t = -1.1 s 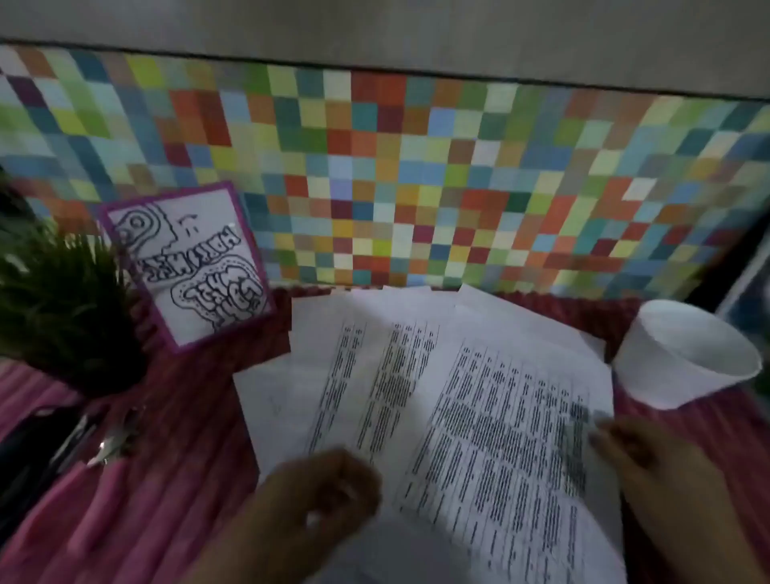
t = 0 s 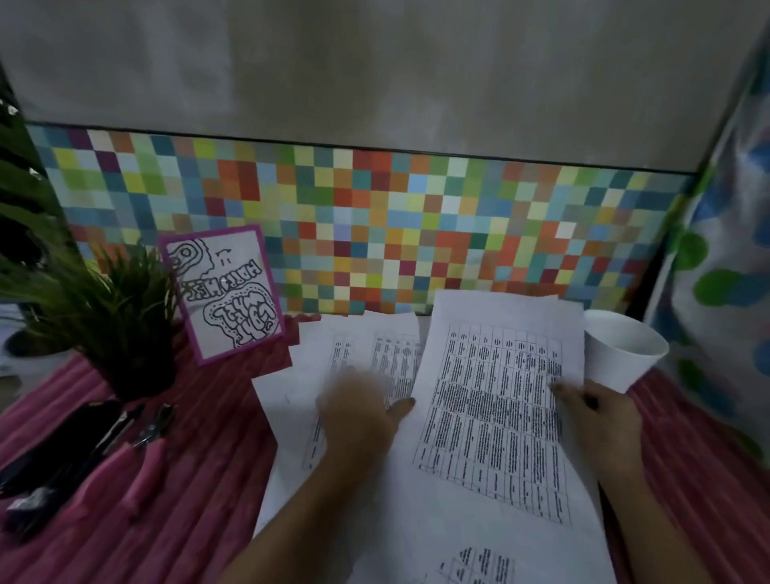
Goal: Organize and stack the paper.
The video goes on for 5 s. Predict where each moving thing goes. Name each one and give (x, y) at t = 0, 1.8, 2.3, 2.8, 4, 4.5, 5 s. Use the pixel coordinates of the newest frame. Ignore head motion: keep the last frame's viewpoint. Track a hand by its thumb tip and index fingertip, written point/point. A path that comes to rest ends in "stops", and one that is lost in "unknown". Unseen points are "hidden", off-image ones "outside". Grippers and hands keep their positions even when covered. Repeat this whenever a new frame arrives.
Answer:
stack of printed paper sheets: (493, 421) hidden hidden (496, 399) (449, 396) (577, 377) (483, 393)

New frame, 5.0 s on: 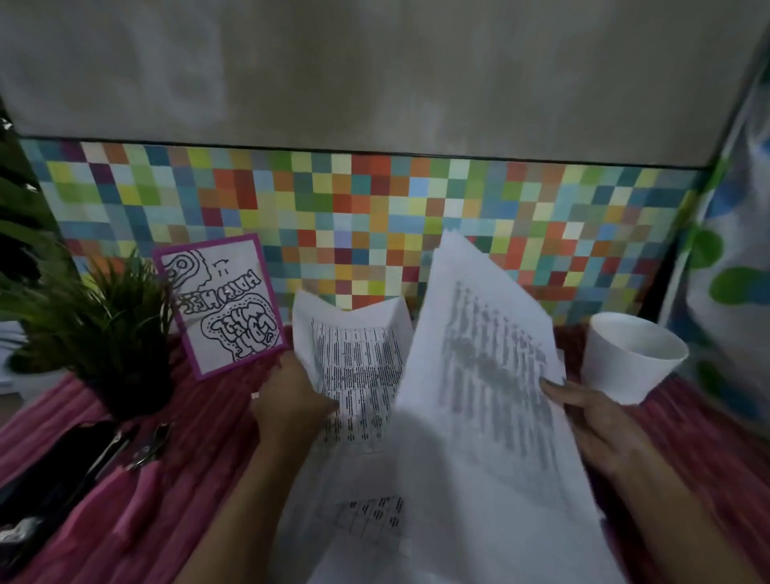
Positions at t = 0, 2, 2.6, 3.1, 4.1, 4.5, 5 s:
stack of printed paper sheets: (493, 403) (519, 396) (486, 400) (651, 339) (529, 436) (509, 429) (522, 407)
left hand: (335, 403)/(298, 371) (374, 360)/(372, 362) (399, 350)/(395, 371) (382, 423)/(318, 370) (398, 373)/(352, 356) (391, 402)/(383, 375) (369, 404)/(301, 365)
right hand: (531, 392)/(509, 372) (544, 381)/(527, 365) (535, 384)/(532, 356) outside/(766, 358) (573, 417)/(580, 402) (547, 403)/(551, 374) (570, 394)/(575, 389)

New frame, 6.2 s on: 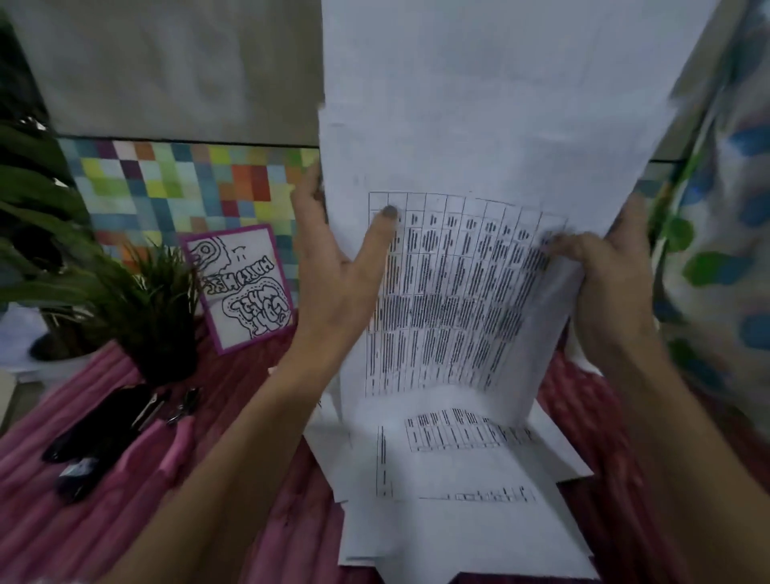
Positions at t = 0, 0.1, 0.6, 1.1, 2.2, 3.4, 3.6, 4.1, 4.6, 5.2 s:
stack of printed paper sheets: (463, 253) (464, 259) (452, 276) (446, 271) (470, 395) (492, 358) (477, 357) (538, 333) (565, 340) (550, 345)
left hand: (387, 210)/(330, 167) (388, 236)/(351, 202) (385, 281)/(379, 274) (392, 289)/(370, 282) (390, 373)/(369, 353) (390, 325)/(386, 334) (422, 358)/(411, 318) (375, 370)/(313, 353) (299, 392)/(271, 388) (375, 390)/(363, 366)
right hand: (553, 242)/(577, 180) (548, 258)/(559, 217) (524, 285)/(521, 264) (492, 301)/(495, 284) (500, 379)/(504, 368) (534, 352)/(538, 330) (513, 349)/(517, 329) (568, 333)/(563, 311) (601, 352)/(594, 344) (568, 342)/(555, 330)

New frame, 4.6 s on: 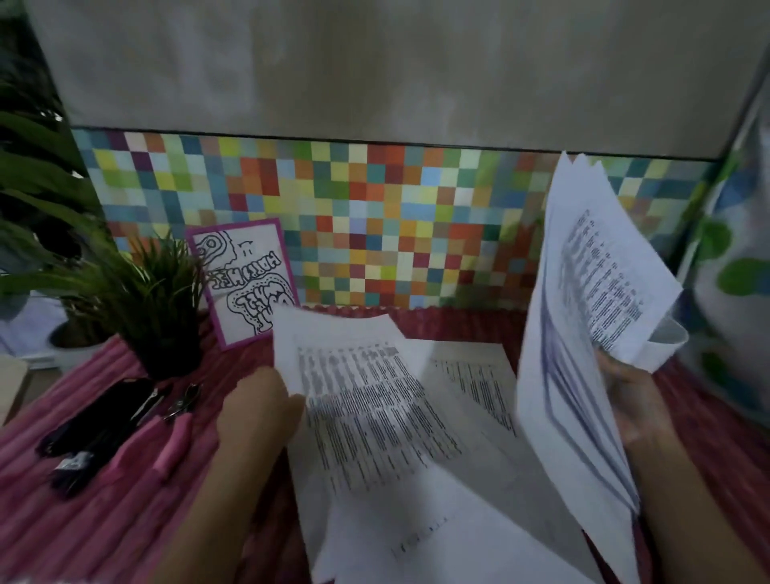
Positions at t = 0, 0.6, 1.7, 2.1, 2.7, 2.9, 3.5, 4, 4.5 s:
stack of printed paper sheets: (584, 349) (565, 355) (489, 297) (475, 258) (458, 278) (456, 283) (452, 285) (466, 281) (446, 297)
left hand: (300, 392)/(272, 387) (378, 395)/(367, 369) (426, 274)/(407, 213) (405, 242)/(348, 175) (391, 312)/(373, 285) (392, 300)/(377, 276) (388, 296)/(381, 269) (399, 291)/(384, 262) (389, 297)/(366, 275)
right hand: (623, 364)/(615, 356) (586, 352)/(573, 338) (542, 310)/(540, 287) (537, 257)/(560, 203) (519, 348)/(520, 311) (567, 209)/(671, 93) (560, 157)/(547, 123) (551, 252)/(554, 219) (520, 315)/(515, 305)

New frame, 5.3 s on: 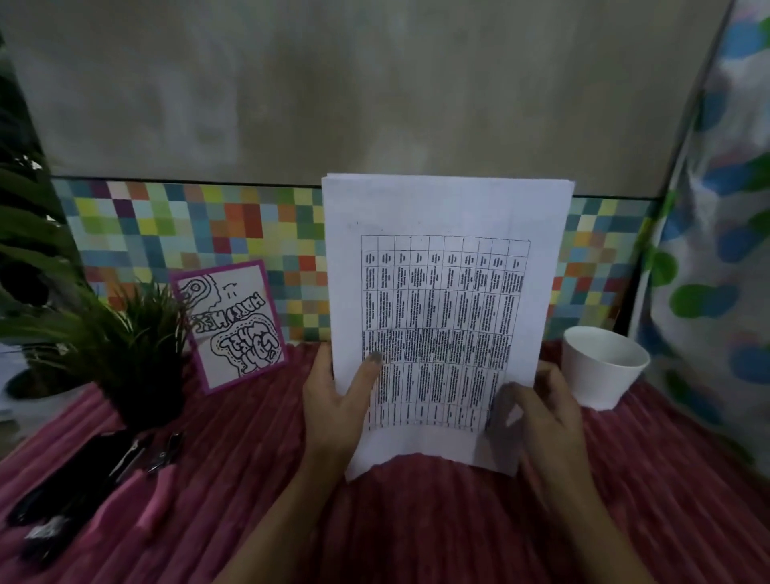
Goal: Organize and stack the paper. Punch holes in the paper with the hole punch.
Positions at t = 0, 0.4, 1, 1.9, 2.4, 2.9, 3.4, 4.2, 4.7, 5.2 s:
stack of printed paper sheets: (440, 325) (441, 326) (438, 320) (444, 425) (441, 453) (434, 445) (434, 445) (434, 445) (429, 439) (429, 440)
pink-handled hole punch: (144, 486) (144, 486) (144, 486) (144, 486) (144, 486) (99, 517) (279, 355) (393, 351) (387, 356) (393, 349)
left hand: (381, 357)/(366, 331) (361, 135)/(352, 165) (388, 361)/(375, 341) (373, 449)/(370, 435) (361, 474)/(351, 460) (170, 450)/(164, 447) (308, 372)/(297, 337) (393, 398)/(355, 388) (380, 382)/(369, 373) (361, 373)/(365, 378)
right hand: (509, 388)/(505, 377) (509, 386)/(505, 368) (503, 380)/(495, 349) (518, 460)/(499, 424) (505, 483)/(498, 459) (476, 481)/(495, 433) (338, 459)/(322, 472) (383, 361)/(384, 350) (377, 372)/(380, 349) (392, 364)/(387, 341)

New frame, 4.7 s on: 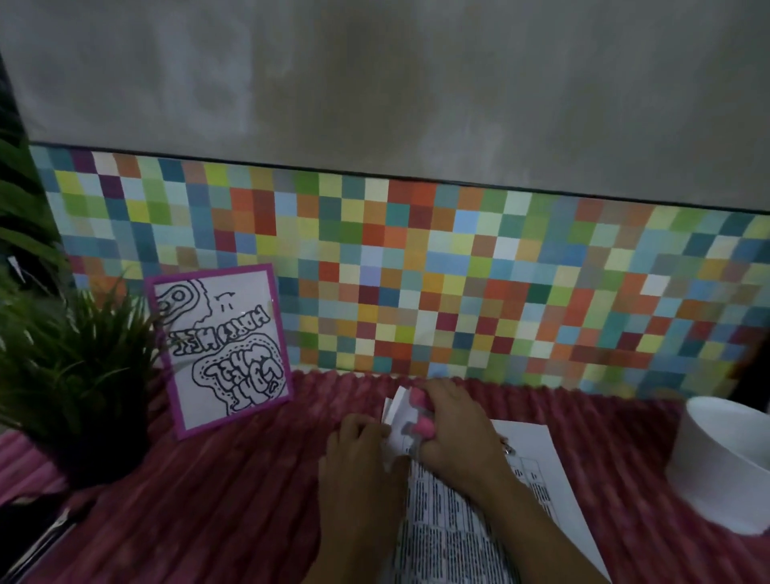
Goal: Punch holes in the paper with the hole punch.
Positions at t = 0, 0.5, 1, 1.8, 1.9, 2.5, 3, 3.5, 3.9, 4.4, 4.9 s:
stack of printed paper sheets: (469, 524) (469, 526) (460, 526) (463, 515) (464, 511) (460, 537) (456, 544) (457, 548) (463, 551) (462, 551) (453, 549)
pink-handled hole punch: (426, 419) (435, 412) (433, 409) (427, 342) (423, 347) (424, 359) (429, 362) (462, 367) (493, 369) (494, 371) (511, 377)
left hand: (411, 449)/(397, 432) (385, 431)/(391, 441) (389, 412)/(395, 422) (384, 405)/(394, 412) (385, 404)/(395, 410) (389, 401)/(396, 395) (393, 403)/(398, 412) (389, 400)/(393, 421) (388, 399)/(391, 420) (412, 413)/(412, 413) (401, 407)/(399, 411)
right hand: (408, 428)/(414, 397) (429, 422)/(424, 387) (434, 414)/(421, 376) (469, 279)/(441, 290) (460, 282)/(434, 293) (457, 295)/(439, 310) (451, 302)/(431, 302) (474, 310)/(457, 314) (505, 312)/(488, 320) (505, 315)/(495, 325) (526, 317)/(505, 316)

